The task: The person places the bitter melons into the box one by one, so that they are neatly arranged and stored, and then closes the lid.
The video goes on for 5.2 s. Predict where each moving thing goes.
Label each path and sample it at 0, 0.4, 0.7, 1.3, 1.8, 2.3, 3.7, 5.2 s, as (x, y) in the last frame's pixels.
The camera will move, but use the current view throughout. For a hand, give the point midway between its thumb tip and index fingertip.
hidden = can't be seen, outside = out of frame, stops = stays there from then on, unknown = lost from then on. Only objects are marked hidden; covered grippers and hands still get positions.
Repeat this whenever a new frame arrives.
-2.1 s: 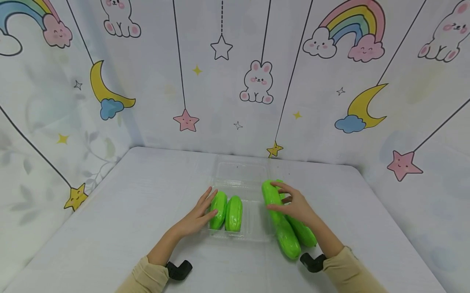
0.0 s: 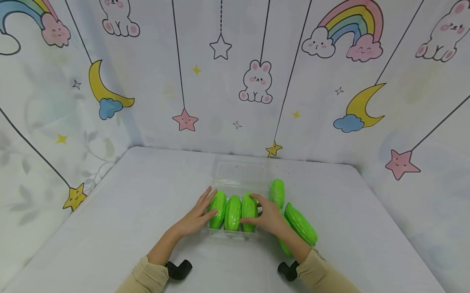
right hand: (246, 209) (245, 210) (245, 208) (248, 203) (260, 202) (275, 201) (301, 204) (298, 218)

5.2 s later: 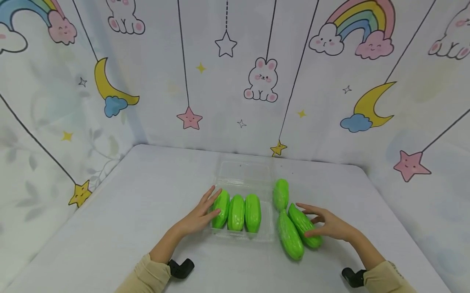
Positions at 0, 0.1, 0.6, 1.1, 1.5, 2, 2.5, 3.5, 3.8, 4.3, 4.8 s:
green bitter melon: (305, 226) (305, 226) (305, 226) (306, 226) (306, 222) (302, 217) (293, 210) (277, 209) (273, 210) (269, 211) (268, 212)
right hand: (303, 219) (303, 220) (305, 223) (306, 222) (306, 218) (302, 213) (293, 207) (274, 204) (269, 206) (265, 209) (265, 210)

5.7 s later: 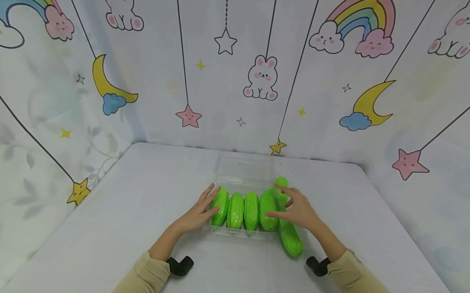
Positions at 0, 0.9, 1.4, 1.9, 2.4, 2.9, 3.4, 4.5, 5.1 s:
green bitter melon: (281, 190) (281, 190) (281, 190) (281, 190) (281, 192) (281, 192) (284, 190) (291, 189) (280, 192)
right hand: (272, 200) (284, 191) (286, 189) (286, 189) (283, 189) (283, 189) (287, 187) (291, 183) (282, 186)

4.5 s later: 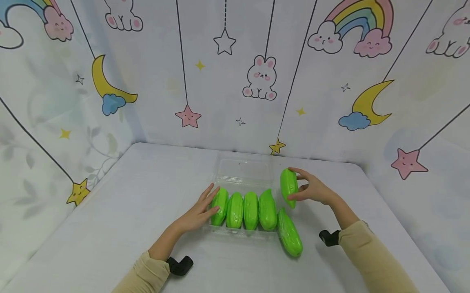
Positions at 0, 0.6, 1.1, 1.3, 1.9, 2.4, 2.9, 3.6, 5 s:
green bitter melon: (289, 188) (279, 191) (272, 192) (268, 194) (256, 199) (246, 202) (238, 203) (232, 203) (229, 204)
right hand: (291, 183) (281, 186) (272, 189) (268, 191) (255, 196) (245, 198) (237, 198) (230, 199) (228, 195)

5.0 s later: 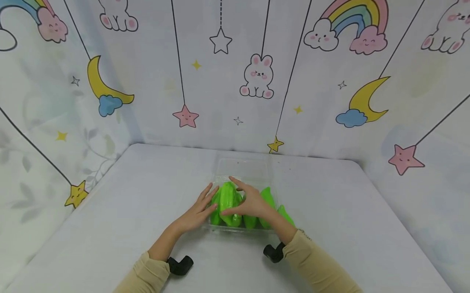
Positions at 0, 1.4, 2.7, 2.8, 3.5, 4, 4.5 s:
green bitter melon: (286, 221) (286, 221) (286, 221) (286, 221) (286, 221) (286, 221) (289, 230)
right hand: (226, 195) (252, 193) (278, 207) (280, 207) (290, 211) (291, 219) (289, 225)

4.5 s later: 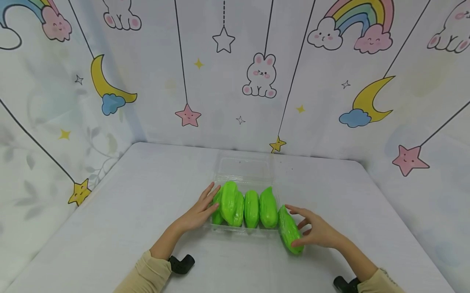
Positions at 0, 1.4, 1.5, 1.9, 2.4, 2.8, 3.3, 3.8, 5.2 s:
green bitter melon: (291, 231) (293, 229) (294, 227) (299, 219) (305, 214) (302, 211) (293, 204) (277, 198) (258, 201)
right hand: (291, 226) (292, 229) (293, 227) (300, 219) (306, 212) (303, 210) (293, 203) (276, 196) (254, 199)

